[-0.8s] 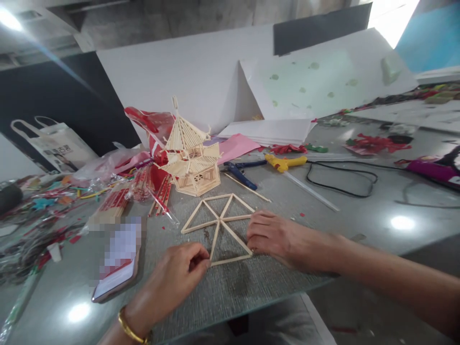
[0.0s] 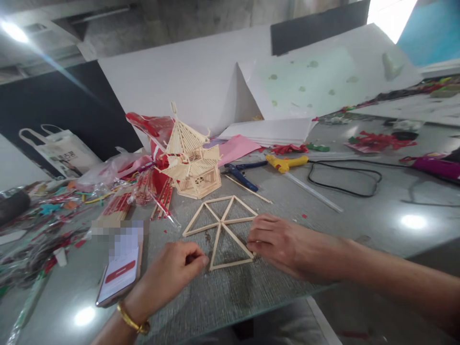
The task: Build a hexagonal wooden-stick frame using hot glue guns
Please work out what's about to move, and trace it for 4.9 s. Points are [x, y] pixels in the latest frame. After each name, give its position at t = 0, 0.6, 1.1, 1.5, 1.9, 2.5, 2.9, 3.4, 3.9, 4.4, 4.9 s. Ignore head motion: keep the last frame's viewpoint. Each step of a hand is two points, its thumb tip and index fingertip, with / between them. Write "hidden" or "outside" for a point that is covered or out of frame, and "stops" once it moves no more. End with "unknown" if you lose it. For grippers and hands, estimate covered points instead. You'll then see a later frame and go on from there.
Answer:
long thin wooden stick: [249, 189] [247, 190] [242, 179] [246, 183] [236, 205] [209, 191] [224, 208] [218, 225] [230, 203] [238, 259] [235, 263]
left hand: [206, 257]/[202, 271] [180, 207]/[180, 208] unknown
right hand: [261, 256]/[252, 258] [257, 190]/[259, 190] [267, 191]/[269, 195] [275, 189]/[272, 187] [276, 206]/[267, 205] [280, 136]/[280, 146] [278, 154]/[270, 149] [239, 220]/[231, 221] [256, 196]/[252, 199] [273, 253]/[261, 257] [273, 258]/[259, 260]

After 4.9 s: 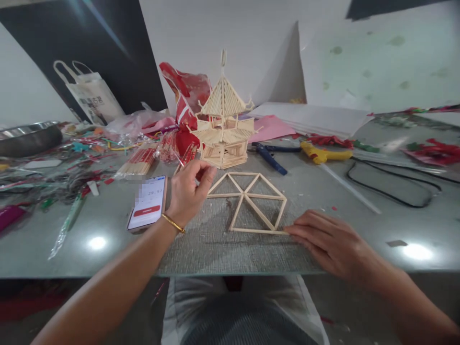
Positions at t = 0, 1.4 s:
left hand: [213, 171]/[212, 175] [233, 192]/[234, 197]

